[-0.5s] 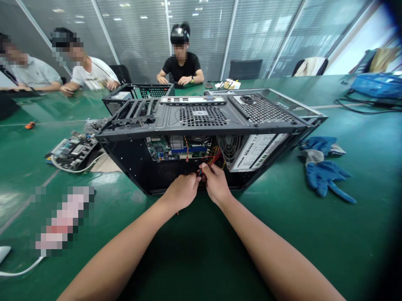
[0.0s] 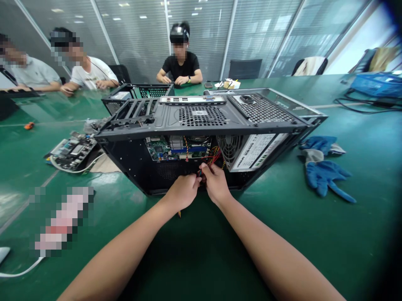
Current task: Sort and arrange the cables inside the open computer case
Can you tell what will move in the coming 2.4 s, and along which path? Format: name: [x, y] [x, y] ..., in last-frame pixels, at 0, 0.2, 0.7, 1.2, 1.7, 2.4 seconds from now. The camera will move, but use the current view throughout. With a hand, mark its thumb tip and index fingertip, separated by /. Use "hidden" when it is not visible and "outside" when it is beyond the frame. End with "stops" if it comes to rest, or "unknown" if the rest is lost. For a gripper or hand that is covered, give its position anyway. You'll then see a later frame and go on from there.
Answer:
right hand: [202, 164]/[201, 169] [203, 164]/[202, 169] [203, 164]/[202, 169] [205, 162]/[200, 166] [204, 162]/[202, 169] [205, 163]/[202, 161]

